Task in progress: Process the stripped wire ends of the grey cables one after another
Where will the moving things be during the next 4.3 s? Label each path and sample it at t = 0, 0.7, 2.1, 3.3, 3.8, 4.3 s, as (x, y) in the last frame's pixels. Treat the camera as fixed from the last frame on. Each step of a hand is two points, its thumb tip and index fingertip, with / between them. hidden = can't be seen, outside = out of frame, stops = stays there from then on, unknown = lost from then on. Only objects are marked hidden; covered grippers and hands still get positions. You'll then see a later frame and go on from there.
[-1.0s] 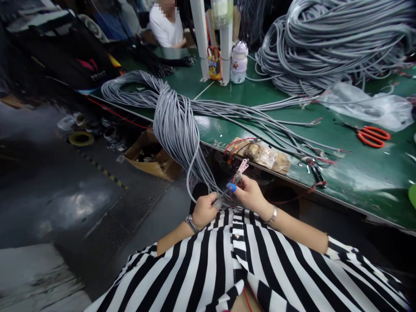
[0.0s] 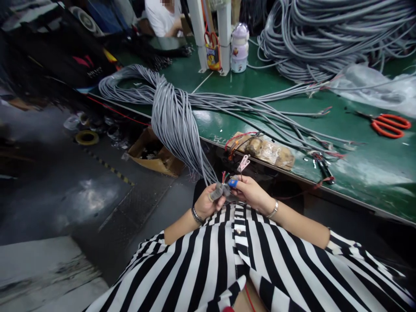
grey cable with stripped end: (221, 189) (218, 190) (225, 175) (230, 182) (226, 189) hidden
left hand: (221, 189)/(224, 195) (220, 190)/(220, 193) (228, 177)/(229, 175) (234, 185)/(234, 184) (229, 191)/(230, 189) (228, 159)/(230, 157)
right hand: (229, 181)/(233, 186) (224, 185)/(228, 186) (245, 162)/(243, 171) (255, 153)/(246, 166) (252, 167)/(244, 181) (286, 151)/(279, 151)

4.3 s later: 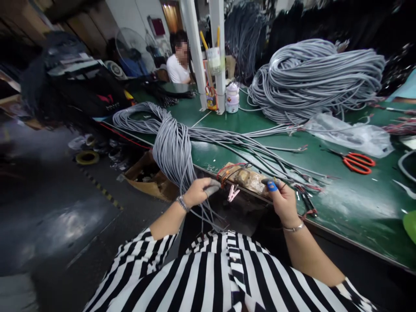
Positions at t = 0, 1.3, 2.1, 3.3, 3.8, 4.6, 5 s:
grey cable with stripped end: hidden (275, 129) (207, 214) (197, 205) (214, 225) (217, 204) (220, 203)
left hand: (219, 188)/(221, 186) (275, 131)/(271, 133) (194, 220)/(196, 220) (198, 208)/(204, 211) (212, 226)/(214, 228) (222, 207)/(222, 204) (226, 207)/(225, 205)
right hand: (269, 184)/(264, 183) (266, 193)/(260, 192) (261, 194)/(258, 190) (236, 219)/(232, 219) (222, 224)/(223, 228) (238, 189)/(235, 199) (237, 184)/(236, 195)

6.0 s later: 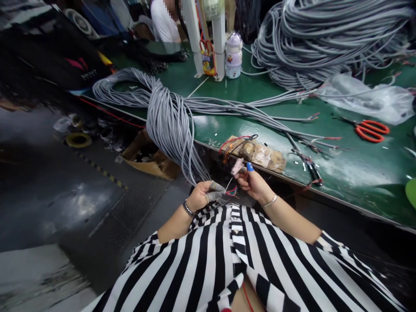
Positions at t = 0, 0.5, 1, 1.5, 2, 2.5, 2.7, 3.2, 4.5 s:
grey cable with stripped end: hidden hidden (227, 111) (226, 177) (211, 191) (224, 186) (230, 190) (232, 186) (213, 180)
left hand: (222, 195)/(223, 193) (223, 155)/(224, 151) (227, 118)/(225, 111) (258, 155)/(253, 155) (216, 199)/(214, 202) (224, 193)/(221, 196) (229, 196)/(229, 199) (232, 189)/(233, 187) (217, 182)/(216, 186)
right hand: (248, 162)/(236, 175) (268, 158)/(263, 160) (266, 157)/(262, 157) (263, 158)/(260, 158) (254, 169)/(253, 170) (242, 179)/(237, 175) (242, 177)/(237, 179) (249, 186)/(237, 174) (220, 177)/(226, 174)

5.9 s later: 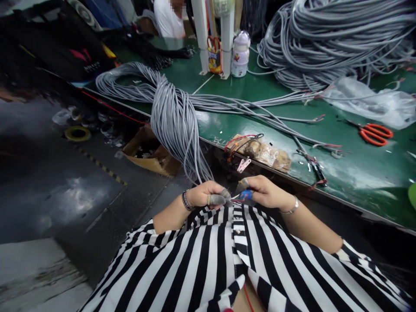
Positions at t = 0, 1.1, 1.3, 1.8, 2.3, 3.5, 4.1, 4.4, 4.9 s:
grey cable with stripped end: (228, 200) (227, 194) (226, 194) (225, 204) (227, 194) (230, 175) (231, 185) (227, 190) (229, 174)
left hand: (225, 201)/(227, 208) (230, 196)/(229, 197) (229, 195)/(228, 197) (227, 205)/(228, 207) (228, 201)/(224, 204) (237, 177)/(236, 177) (235, 187)/(236, 188) (230, 193)/(231, 191) (233, 175)/(234, 174)
right hand: (243, 193)/(241, 196) (243, 196)/(229, 191) (243, 196)/(229, 190) (256, 180)/(258, 184) (242, 195)/(232, 190) (250, 155)/(246, 168) (252, 157)/(245, 170) (254, 158)/(245, 172) (249, 159)/(246, 169)

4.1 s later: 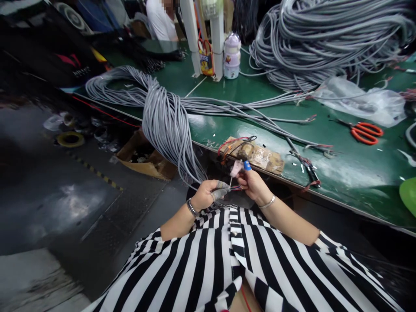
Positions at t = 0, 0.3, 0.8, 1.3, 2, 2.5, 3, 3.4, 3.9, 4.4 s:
grey cable with stripped end: (224, 190) (220, 195) (222, 178) (225, 177) (208, 193) hidden hidden hidden hidden hidden
grey cable with stripped end: hidden hidden hidden hidden hidden hidden (239, 117) (265, 151) (247, 189) (214, 190)
left hand: (228, 192)/(230, 192) (223, 198)/(224, 196) (225, 180)/(227, 178) (231, 180)/(230, 181) (215, 199)/(218, 197) (235, 130)/(238, 126) (238, 121)/(237, 116) (253, 149)/(244, 144) (242, 200)/(243, 202) (210, 200)/(209, 201)
right hand: (244, 161)/(238, 173) (246, 162)/(238, 175) (241, 163)/(239, 173) (242, 160)/(237, 171) (252, 170)/(247, 177) (268, 161)/(261, 166) (270, 159)/(263, 160) (273, 160)/(267, 156) (259, 172)/(255, 171) (237, 188)/(234, 182)

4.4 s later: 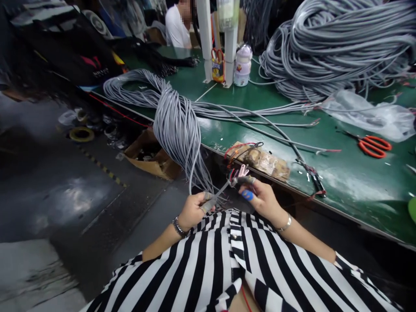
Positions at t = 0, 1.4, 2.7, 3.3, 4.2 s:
grey cable with stripped end: (220, 192) (226, 192) (223, 193) (218, 187) (209, 183)
left hand: (215, 202)/(215, 203) (225, 196)/(228, 192) (223, 193)/(223, 193) (223, 192)/(221, 192) (208, 182)/(213, 190)
right hand: (244, 191)/(241, 186) (231, 194)/(233, 195) (238, 194)/(227, 194) (225, 187)/(226, 184) (238, 186)/(239, 180)

